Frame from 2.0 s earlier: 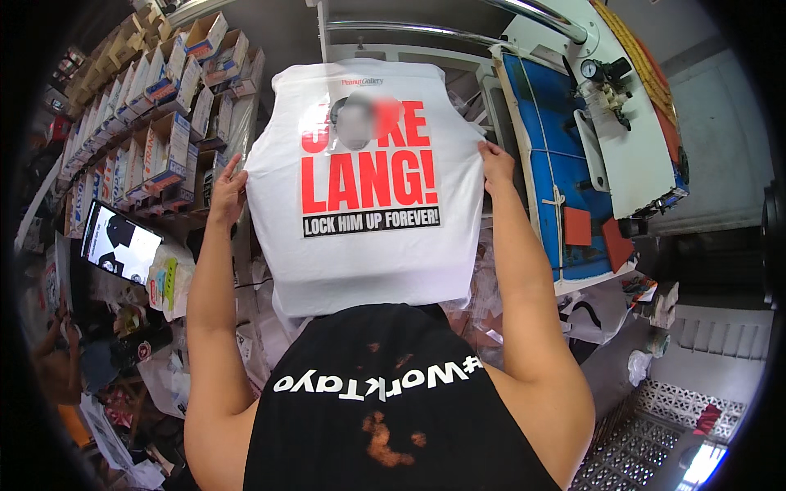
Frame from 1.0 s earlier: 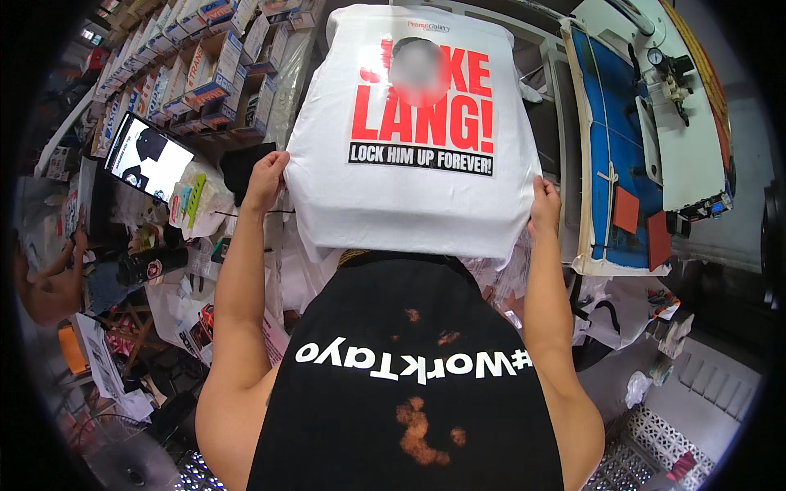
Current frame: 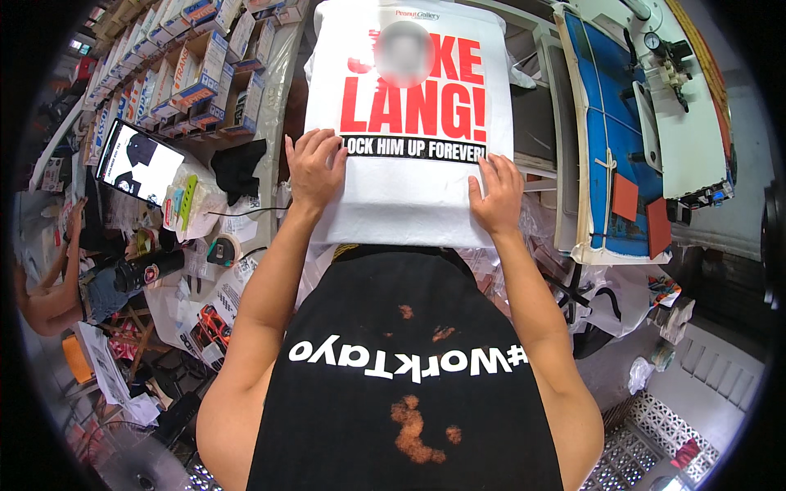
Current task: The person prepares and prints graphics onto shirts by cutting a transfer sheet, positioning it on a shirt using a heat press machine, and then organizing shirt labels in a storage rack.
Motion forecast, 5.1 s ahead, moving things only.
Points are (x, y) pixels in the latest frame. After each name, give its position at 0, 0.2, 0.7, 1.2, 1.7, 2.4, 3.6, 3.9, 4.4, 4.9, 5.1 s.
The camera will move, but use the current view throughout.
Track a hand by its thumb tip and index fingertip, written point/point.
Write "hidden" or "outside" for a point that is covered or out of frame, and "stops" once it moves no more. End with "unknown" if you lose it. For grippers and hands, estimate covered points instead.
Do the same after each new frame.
white JOKE LANG t-shirt: (409, 125) (409, 125) (407, 119) (411, 121) (405, 123) (391, 228) stops
blue and white heat press head: (645, 129) (645, 129) (645, 129) (645, 129) (645, 129) (645, 117) (569, 105) (501, 73) (431, 71) (430, 82) (430, 82)
left hand: (343, 152)/(338, 141) (343, 151)/(338, 141) (298, 139)/(312, 140) (273, 164)/(277, 134) (281, 171)/(283, 145) (310, 177)/(306, 174) (350, 166)/(351, 150) (306, 144)/(309, 131) (269, 247)/(264, 240) (354, 363)/(351, 359) (373, 392)/(370, 390)
right hand: (473, 179)/(483, 161) (473, 179)/(482, 161) (513, 161)/(495, 162) (539, 168)/(533, 160) (533, 170)/(533, 165) (670, 183)/(677, 185) (588, 178)/(620, 172) (514, 166)/(636, 134) (454, 151)/(568, 92) (427, 310)/(437, 258) (372, 403)/(350, 395)

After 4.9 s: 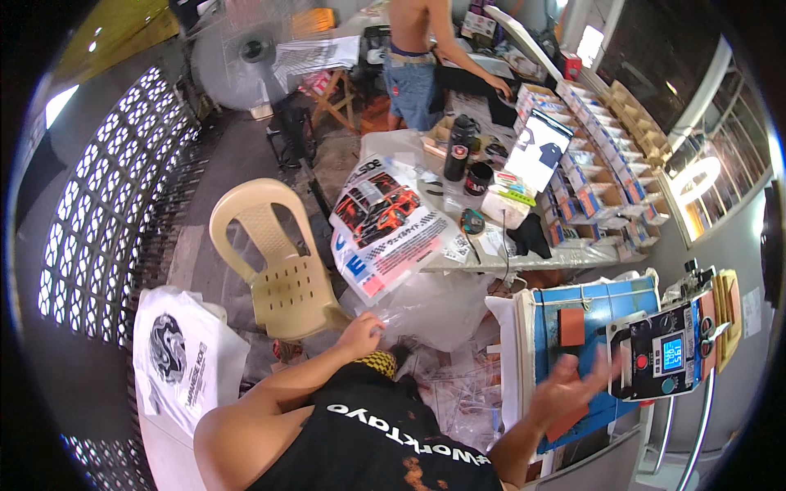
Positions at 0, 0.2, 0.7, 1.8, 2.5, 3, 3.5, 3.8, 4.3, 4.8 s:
translucent koi transfer film: (178, 356) (178, 356) (178, 356) (194, 364) (208, 205) (372, 356) (382, 345) (366, 322) (399, 333) hidden
left hand: (376, 331)/(381, 329) (325, 347)/(326, 344) (197, 410)/(188, 405) (203, 421)/(193, 421) (198, 411)/(188, 408) (188, 351)/(177, 344) (311, 347)/(315, 337) (368, 324)/(379, 334) (396, 320)/(396, 328) (366, 332)/(368, 327)
right hand: (574, 354)/(602, 346) (416, 345)/(425, 325) (224, 381)/(223, 374) (198, 345)/(197, 344) (246, 149)/(248, 140) (418, 415)/(429, 408) (412, 373)/(417, 363) (396, 338)/(402, 333) (442, 345)/(444, 342) (446, 379)/(452, 379)

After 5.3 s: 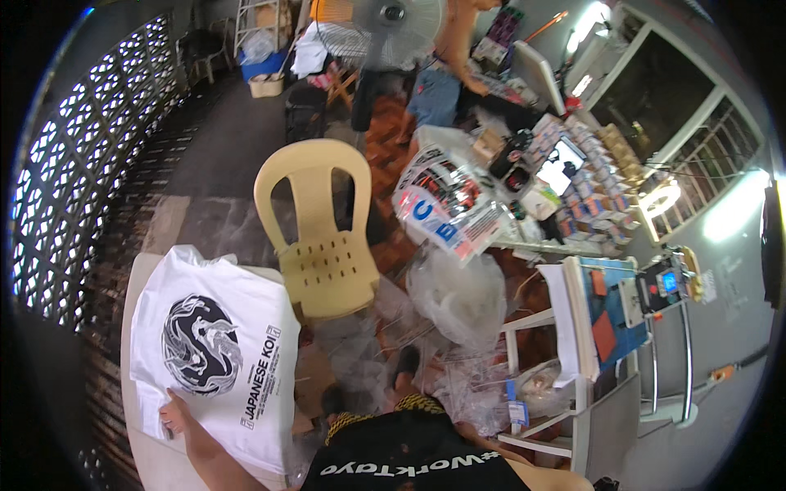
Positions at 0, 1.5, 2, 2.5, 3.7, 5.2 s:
white Japanese Koi t-shirt: (215, 356) (592, 490) outside (643, 468) (602, 431) (630, 358)
left hand: (167, 390)/(163, 409) (550, 466)/(564, 463) (585, 474)/(592, 478) (616, 424)/(623, 426) (632, 359)/(628, 358) (639, 327)/(641, 321)
right hand: (452, 424)/(452, 426) outside outside outside (631, 452)/(629, 455) outside

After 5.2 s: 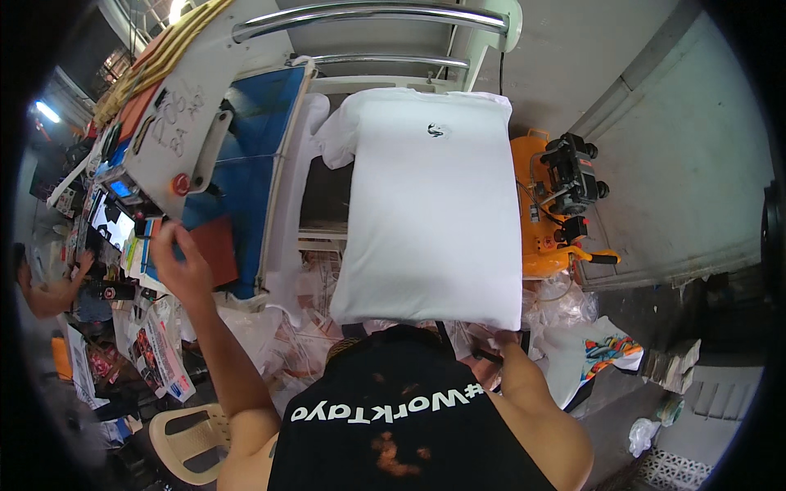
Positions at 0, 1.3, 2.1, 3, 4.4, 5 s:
white JOKE LANG t-shirt: (290, 209) (290, 209) (290, 209) (190, 221) outside outside
blue and white heat press head: (209, 153) (308, 167) (403, 136) (429, 153) stops
left hand: (192, 233)/(185, 225) (217, 333)/(219, 332) (188, 273)/(199, 272) (146, 272)/(151, 268) outside (234, 421)/(235, 419)
right hand: (485, 324)/(484, 322) (310, 243)/(334, 205) (447, 164)/(529, 130) (314, 264)/(313, 256) (253, 454)/(249, 449) (296, 358)/(301, 353)

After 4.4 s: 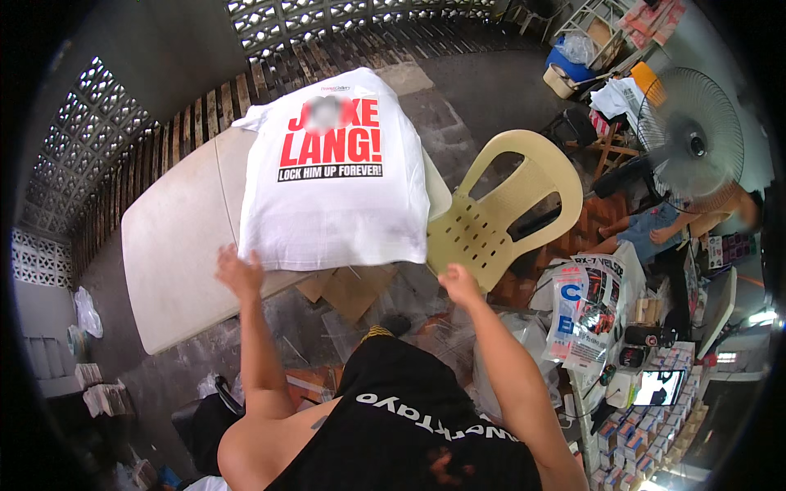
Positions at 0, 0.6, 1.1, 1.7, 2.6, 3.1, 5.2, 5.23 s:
white JOKE LANG t-shirt: (334, 166) (360, 158) (360, 158) (360, 158) (360, 158) (360, 158) hidden hidden
red car graphic transfer sheet: (599, 307) (599, 307) (599, 307) (614, 304) (638, 310) (630, 328) (641, 470) (641, 470)
plain white t-shirt: hidden hidden hidden (596, 343) (604, 328) (635, 401) outside outside
left hand: (256, 246)/(241, 239) (479, 299)/(477, 296) (511, 376)/(521, 373) (601, 316)/(600, 311) (638, 284)/(636, 279) (603, 325)/(604, 327) (557, 471)/(558, 479) (560, 469)/(561, 477)
right hand: (442, 277)/(448, 273) (441, 410)/(439, 410) (450, 432)/(448, 431) (560, 353)/(557, 352) (576, 328)/(571, 331) (601, 417)/(608, 405) outside outside

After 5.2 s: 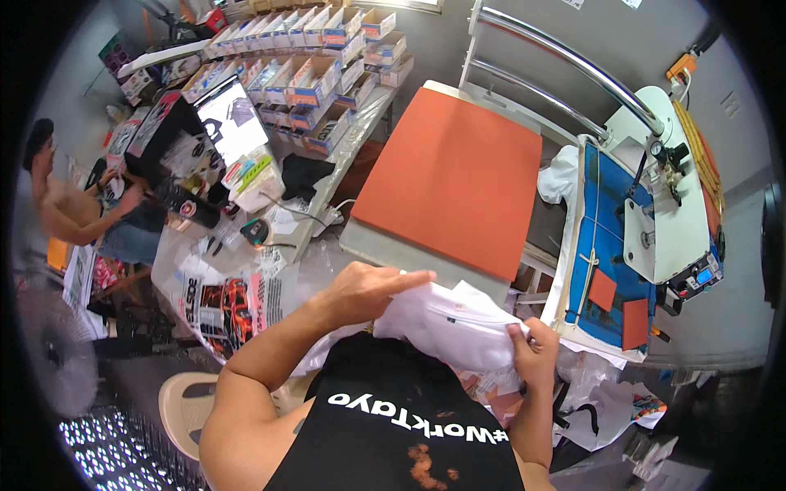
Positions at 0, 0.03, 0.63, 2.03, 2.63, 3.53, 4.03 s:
plain white t-shirt: (448, 325) (443, 303) (414, 211) (441, 208) (439, 229) (440, 205) (450, 193)
small orange silicone pad: (602, 291) (602, 291) (602, 291) (602, 291) (616, 294) (466, 124) hidden
left hand: (388, 283)/(399, 274) (384, 271)/(395, 262) (311, 199)/(314, 190) (314, 213)/(324, 219) (312, 217)/(312, 219) (453, 122)/(457, 116) (451, 163)/(453, 168)
right hand: (507, 330)/(524, 338) (510, 329)/(528, 336) (544, 323)/(547, 316) (534, 310)/(526, 306) (613, 292)/(631, 300) (474, 176)/(477, 173) (473, 164)/(478, 165)

